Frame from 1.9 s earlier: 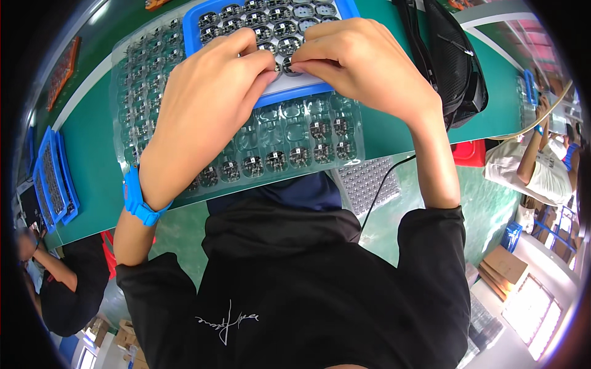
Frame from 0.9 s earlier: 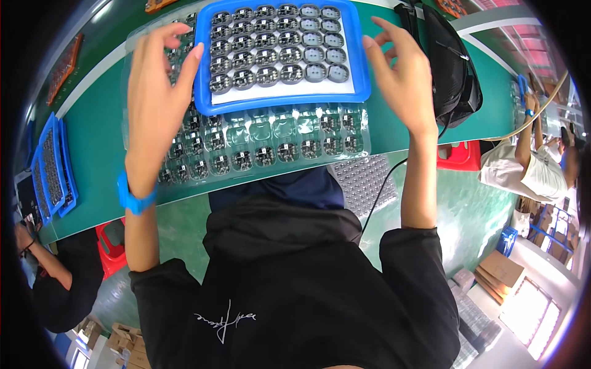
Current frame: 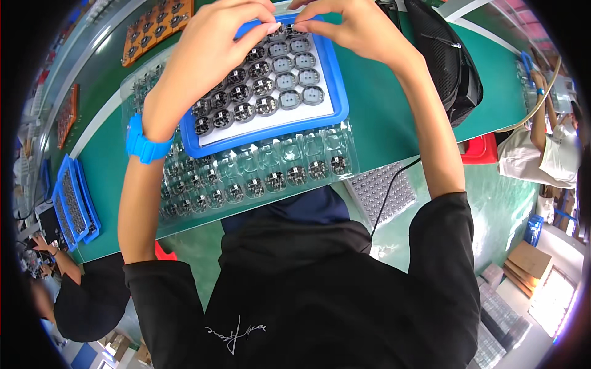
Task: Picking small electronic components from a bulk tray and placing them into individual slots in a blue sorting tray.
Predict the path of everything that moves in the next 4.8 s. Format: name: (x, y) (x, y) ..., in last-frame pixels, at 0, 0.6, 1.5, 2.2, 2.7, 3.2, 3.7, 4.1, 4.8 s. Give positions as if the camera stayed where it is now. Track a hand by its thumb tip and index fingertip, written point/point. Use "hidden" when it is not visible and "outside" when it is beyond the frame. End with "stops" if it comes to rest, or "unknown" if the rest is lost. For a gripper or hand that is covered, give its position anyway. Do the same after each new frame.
small round black component: (275, 31) (283, 34) (282, 33) (281, 37) (354, 28) stops
small round black component: (295, 30) (298, 31) (294, 30) (284, 37) (351, 27) stops
small round black component: (318, 170) (318, 170) (318, 170) (318, 170) (318, 170) (339, 165) (312, 45) (315, 45) (331, 44)
small round black component: (339, 164) (339, 164) (339, 164) (339, 164) (339, 164) (356, 160) (329, 45) (330, 42) (343, 41)
left hand: (276, 27)/(265, 25) (281, 33)/(278, 31) (276, 30)/(276, 27) (276, 34)/(274, 33) (291, 90)/(293, 75) (337, 185)/(339, 172) (308, 39)/(300, 35) (314, 44)/(305, 40) (331, 46)/(325, 39)
right hand: (308, 28)/(303, 17) (312, 30)/(307, 21) (304, 31)/(300, 26) (298, 35)/(294, 32) (359, 87)/(361, 71) (365, 173)/(365, 164) (347, 42)/(341, 38) (337, 41)/(335, 36) (358, 40)/(361, 39)

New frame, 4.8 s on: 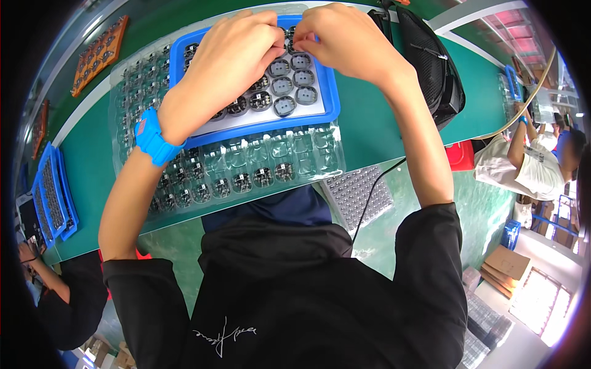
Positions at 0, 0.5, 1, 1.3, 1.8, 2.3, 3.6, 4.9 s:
small round black component: (280, 48) (297, 44) (291, 45) stops
small round black component: (295, 44) (311, 42) stops
small round black component: (263, 177) (263, 177) (263, 177) (281, 176) (285, 164) (300, 62) hidden (281, 66)
small round black component: (284, 172) (284, 172) (284, 172) (303, 170) (322, 126) (318, 60) (301, 60) (302, 61)
left hand: (279, 51)/(273, 44) (303, 45)/(295, 40) (283, 192)/(278, 179) (277, 197)/(276, 188) (279, 172)/(276, 164) (293, 63)/(289, 56) (283, 68)/(275, 67) (224, 204)/(220, 190)
right hand: (309, 43)/(313, 42) (325, 41)/(326, 40) (328, 65)/(328, 56) (313, 193)/(310, 177) (332, 132)/(332, 124) (325, 58)/(324, 50) (316, 55)/(313, 49) (273, 168)/(268, 151)

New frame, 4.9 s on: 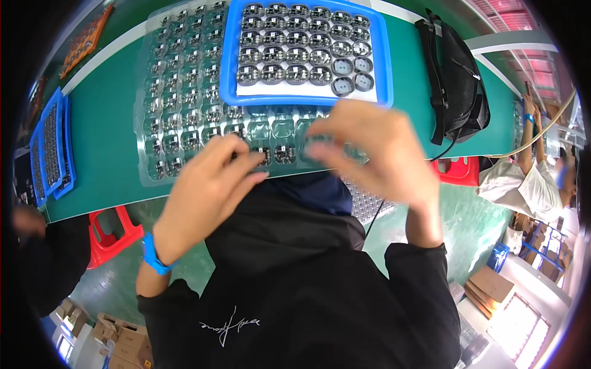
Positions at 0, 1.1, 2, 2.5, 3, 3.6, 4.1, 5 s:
blue sorting tray: (307, 51) (307, 51) (307, 51) (307, 51) (317, 51) stops
small round black component: (261, 157) (330, 76) (342, 67) (348, 66) stops
small round black component: (284, 154) (354, 68) (352, 68) (366, 63) stops
small round black component: hidden hidden hidden hidden hidden (243, 15) (247, 4) (340, 89)
small round black component: hidden hidden hidden hidden hidden outside (364, 88) (351, 85)
left hand: (257, 172)/(258, 156) (321, 75)/(326, 66) (342, 70)/(341, 63) (314, 34)/(303, 18) (239, 56)/(231, 54) (241, 19)/(240, 7) (246, 3)/(238, 2) (345, 95)/(343, 89)
right hand: (325, 140)/(324, 123) (370, 72)/(369, 65) (364, 74)/(362, 65) (368, 60)/(370, 51) outside outside (388, 91)/(389, 83) (374, 89)/(377, 84)

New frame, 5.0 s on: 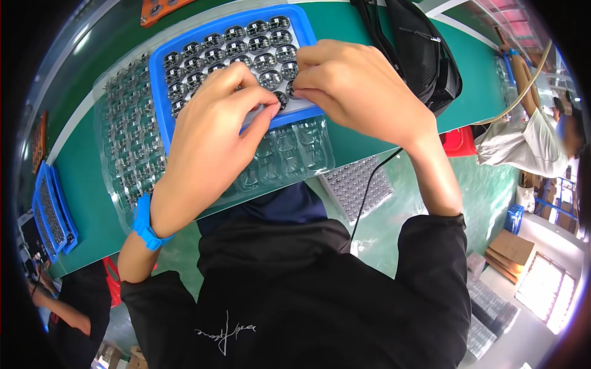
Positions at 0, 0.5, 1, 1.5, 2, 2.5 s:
blue sorting tray: (235, 74) (235, 74) (235, 74) (235, 74) (235, 74) (239, 59)
small round black component: (279, 100) (275, 98) (272, 97) (264, 95) (275, 95) (275, 95)
left hand: (271, 111)/(268, 105) (269, 105)/(267, 99) (265, 104)/(268, 99) (270, 100)/(271, 94) (203, 90)/(193, 79) (164, 80)/(164, 70)
right hand: (305, 92)/(308, 85) (304, 91)/(308, 86) (321, 92)/(326, 86) (318, 93)/(323, 88) (313, 90)/(318, 75) (314, 28)/(310, 22)

